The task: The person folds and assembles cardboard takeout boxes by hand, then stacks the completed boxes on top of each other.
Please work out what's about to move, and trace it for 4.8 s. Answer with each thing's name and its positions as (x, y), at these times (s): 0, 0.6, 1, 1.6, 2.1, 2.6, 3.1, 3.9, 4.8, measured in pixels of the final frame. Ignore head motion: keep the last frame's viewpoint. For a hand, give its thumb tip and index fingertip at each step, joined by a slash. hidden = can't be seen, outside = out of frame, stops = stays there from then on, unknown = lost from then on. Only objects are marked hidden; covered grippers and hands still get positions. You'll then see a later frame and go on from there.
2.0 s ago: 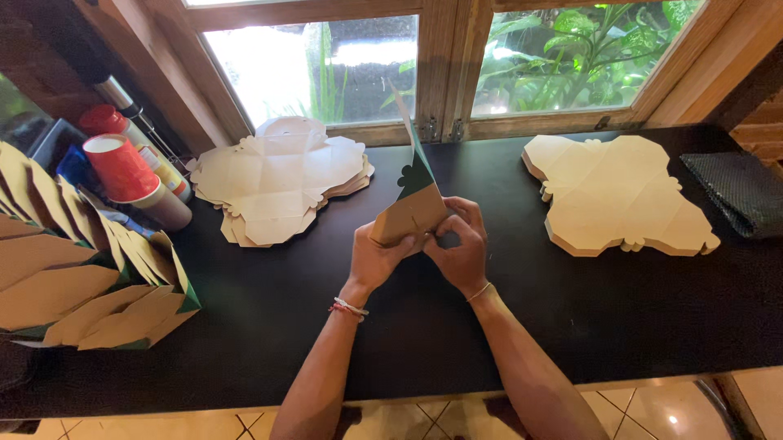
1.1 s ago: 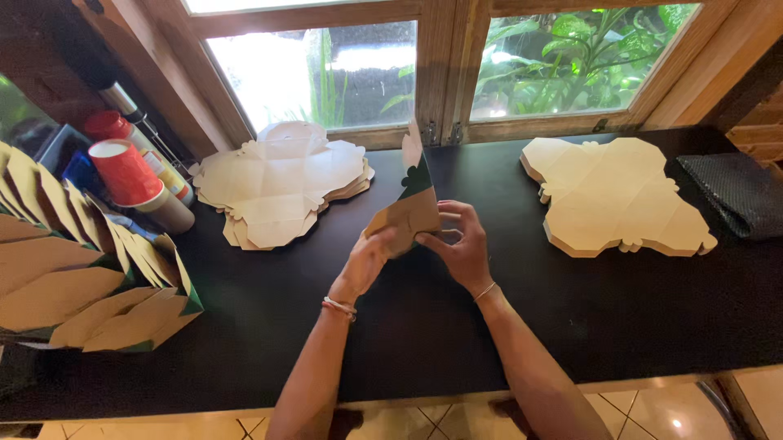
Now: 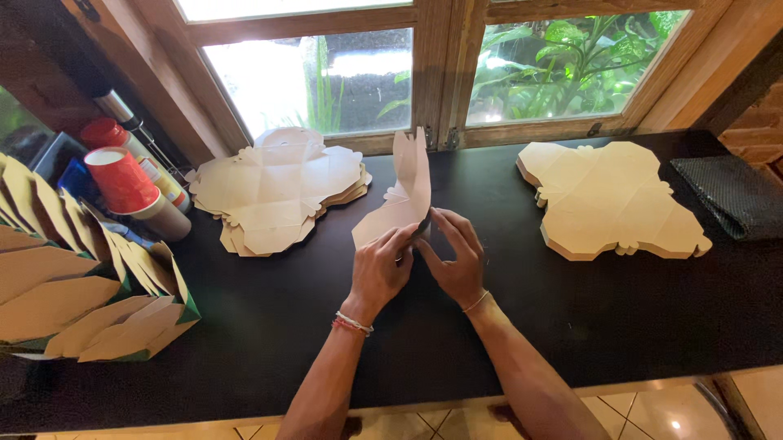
folded brown and green takeout box: (401, 199) (410, 198) (412, 201) (394, 195) (383, 191) (390, 213) (386, 210) (393, 203) (392, 202)
left hand: (408, 247)/(420, 226) (406, 249)/(413, 243) (406, 237)/(391, 226) (407, 237)/(412, 238) (387, 221)/(361, 198) (391, 239)/(407, 225) (428, 247)/(432, 227) (410, 245)/(418, 234) (410, 239)/(419, 230)
right hand: (415, 239)/(433, 210) (411, 242)/(415, 225) (419, 238)/(420, 233) (414, 238)/(421, 223) (436, 228)/(442, 217) (444, 224)/(444, 211) (439, 223)/(443, 209) (421, 231)/(440, 220) (424, 232)/(433, 228)

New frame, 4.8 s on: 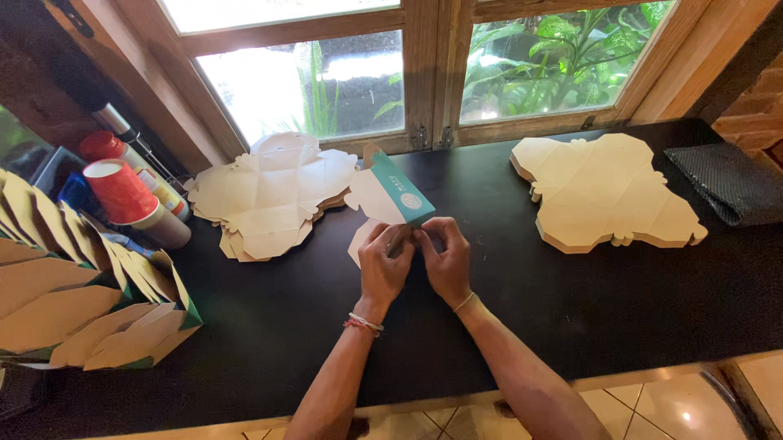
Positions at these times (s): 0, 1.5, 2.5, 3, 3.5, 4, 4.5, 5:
folded brown and green takeout box: (387, 202) (406, 194) (390, 193) (398, 188) (393, 197) (394, 199) (397, 197) (392, 208)
left hand: (406, 238)/(414, 229) (447, 278)/(442, 248) (398, 223)/(384, 202) (406, 227)/(406, 221) (412, 229)/(403, 224) (390, 221)/(381, 215) (400, 227)/(391, 220) (407, 247)/(405, 235)
right hand: (420, 230)/(428, 227) (451, 221)/(433, 220) (410, 236)/(426, 209) (410, 236)/(421, 216) (424, 228)/(426, 221) stops

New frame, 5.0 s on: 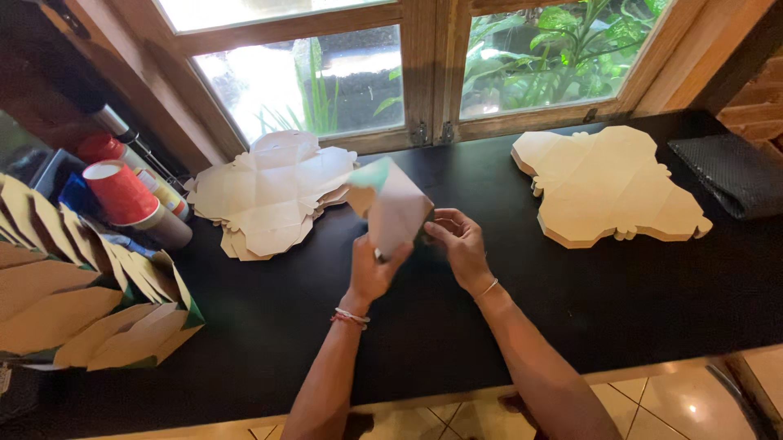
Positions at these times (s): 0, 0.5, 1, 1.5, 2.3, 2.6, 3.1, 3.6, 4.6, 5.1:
folded brown and green takeout box: (391, 205) (383, 210) (374, 200) (377, 212) (410, 228) (376, 202) (380, 204) (385, 203) stops
left hand: (407, 245)/(404, 233) (386, 234)/(381, 210) (381, 226)/(370, 219) (416, 251)/(413, 236) (430, 250)/(423, 234) (408, 248)/(406, 226) (383, 243)/(380, 223) (397, 219)/(394, 221) (399, 226)/(393, 245) (399, 232)/(401, 228)
right hand: (424, 226)/(429, 214) (428, 222)/(431, 214) (425, 224)/(427, 215) (432, 219)/(436, 212) (424, 231)/(430, 217) (420, 225)/(423, 211) (410, 237)/(418, 217) (408, 237)/(415, 223) (415, 234)/(422, 234) (411, 235)/(425, 221)

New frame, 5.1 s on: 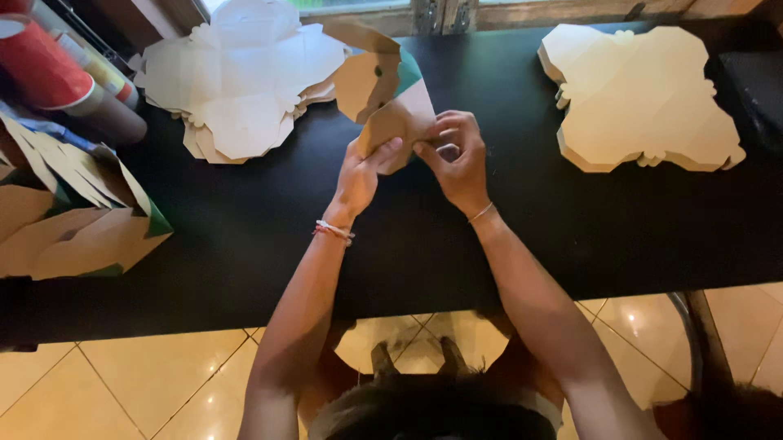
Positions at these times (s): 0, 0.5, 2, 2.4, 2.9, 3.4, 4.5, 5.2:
folded brown and green takeout box: (389, 104) (386, 95) (387, 98) (390, 99) (391, 105) (390, 103) (387, 101) (374, 124)
left hand: (400, 137)/(402, 132) (396, 145)/(401, 138) (391, 147)/(382, 155) (398, 156)/(405, 151) (412, 144)/(415, 140) (411, 143)/(407, 148) (409, 143)/(408, 138) (415, 148)/(413, 140)
right hand: (414, 141)/(431, 126) (414, 145)/(435, 108) (416, 142)/(413, 145) (421, 136)/(421, 138) (414, 143)/(436, 129) (417, 141)/(440, 129) (425, 133)/(431, 125) (428, 132)/(425, 131)

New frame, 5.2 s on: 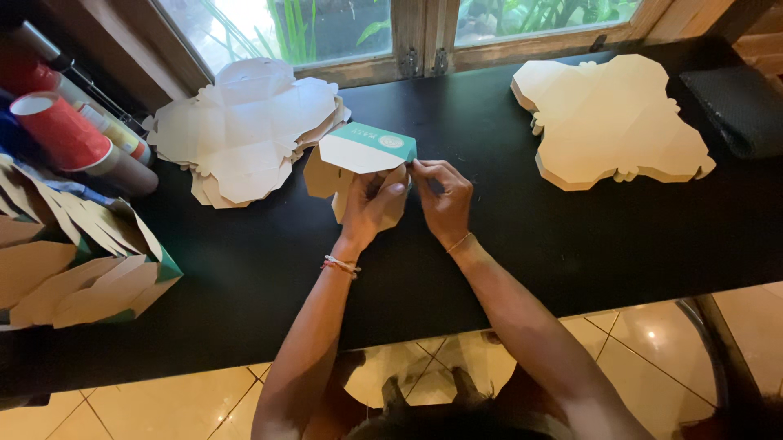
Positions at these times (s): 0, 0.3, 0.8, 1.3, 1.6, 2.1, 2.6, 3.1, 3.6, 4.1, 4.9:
folded brown and green takeout box: (363, 163) (362, 161) (367, 142) (393, 154) (411, 133) (388, 139) (402, 157) (398, 156) (397, 160) (399, 160) (372, 184)
left hand: (403, 181)/(401, 174) (401, 183)/(397, 174) (390, 170)/(383, 162) (397, 194)/(376, 170) (394, 185)/(316, 128) (387, 192)/(306, 123) (342, 170)/(314, 143) (165, 264)/(2, 340) (106, 321)/outside (65, 350)/outside (104, 349)/outside
right hand: (413, 166)/(410, 165) (408, 173)/(404, 170) (406, 186)/(401, 171) (402, 199)/(462, 115) (411, 181)/(451, 124) (394, 202)/(408, 145) (402, 195)/(442, 138) (394, 204)/(451, 135) (395, 209)/(448, 137) (394, 212)/(447, 138) (377, 248)/(417, 143)

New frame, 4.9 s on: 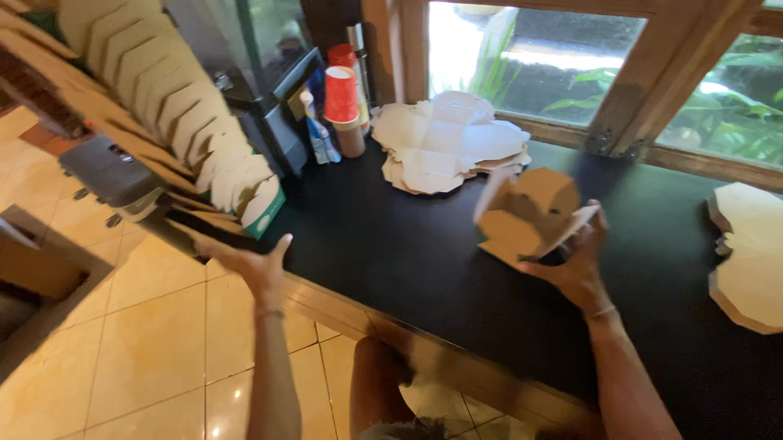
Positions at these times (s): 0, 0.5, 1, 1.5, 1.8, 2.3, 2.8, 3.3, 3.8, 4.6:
folded brown and green takeout box: (532, 218) (494, 241) (336, 182) (320, 177) stops
brown and green cardboard box blank: (450, 139) (450, 139) (450, 139) (450, 139) (450, 139) (457, 145) (547, 116) (550, 173) (536, 143) (574, 142)
left hand: (289, 239)/(202, 240) (479, 298)/(423, 196) (376, 212)/(285, 194) (431, 201)/(393, 182) (501, 168)/(471, 136) (499, 171)/(480, 174) (493, 181)/(492, 177) (525, 196)/(526, 194) (556, 193)/(538, 177) (571, 211)/(567, 206)
right hand: (515, 269)/(594, 200) (512, 294)/(528, 214) (513, 281)/(534, 211) (531, 243)/(546, 215) (567, 226)/(574, 217) (575, 219)/(579, 214) (579, 210)/(598, 200) (596, 212)/(630, 192) (555, 210)/(578, 193) (582, 210)/(592, 205)

